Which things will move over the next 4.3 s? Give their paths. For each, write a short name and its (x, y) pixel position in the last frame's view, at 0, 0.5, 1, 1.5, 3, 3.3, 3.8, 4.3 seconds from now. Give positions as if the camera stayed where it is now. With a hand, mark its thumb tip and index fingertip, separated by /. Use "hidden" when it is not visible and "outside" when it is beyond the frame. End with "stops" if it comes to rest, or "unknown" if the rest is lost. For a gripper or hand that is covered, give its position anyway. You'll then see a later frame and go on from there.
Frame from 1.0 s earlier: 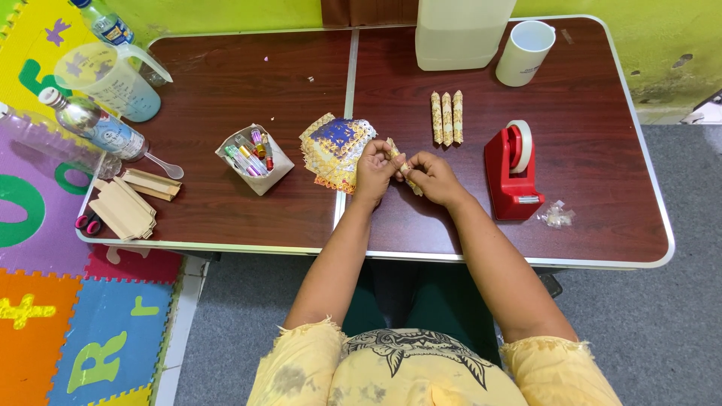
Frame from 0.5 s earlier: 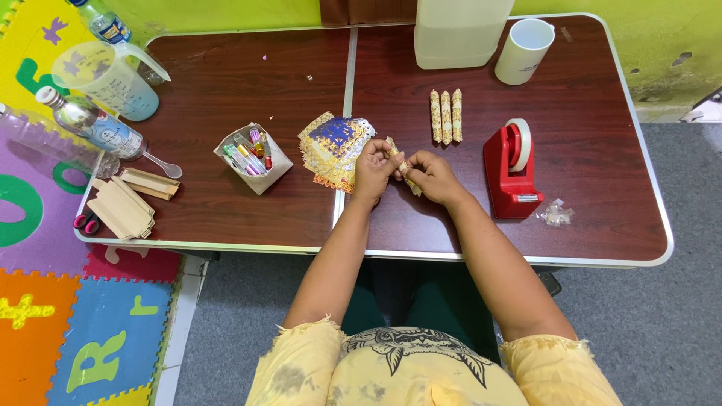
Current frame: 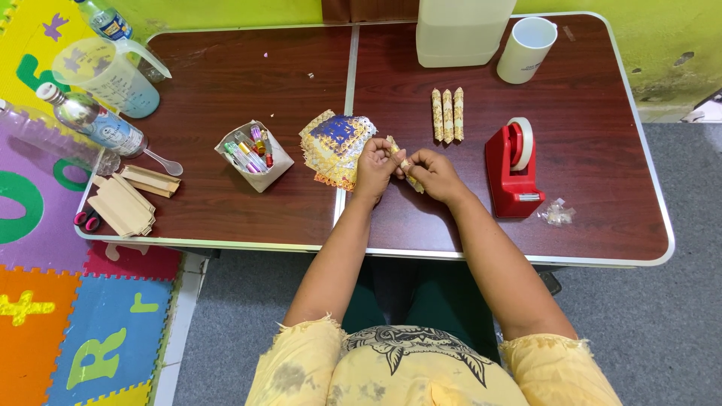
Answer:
left hand: (402, 150)/(391, 144) (406, 149)/(393, 145) (402, 148)/(383, 133) (384, 144)/(394, 142) (401, 158)/(397, 144) stops
right hand: (402, 169)/(402, 168) (408, 164)/(405, 164) (402, 166)/(403, 159) (405, 162)/(407, 155) (404, 160)/(409, 162) (402, 162)/(406, 164) (400, 164)/(406, 163) (404, 159)/(412, 156)

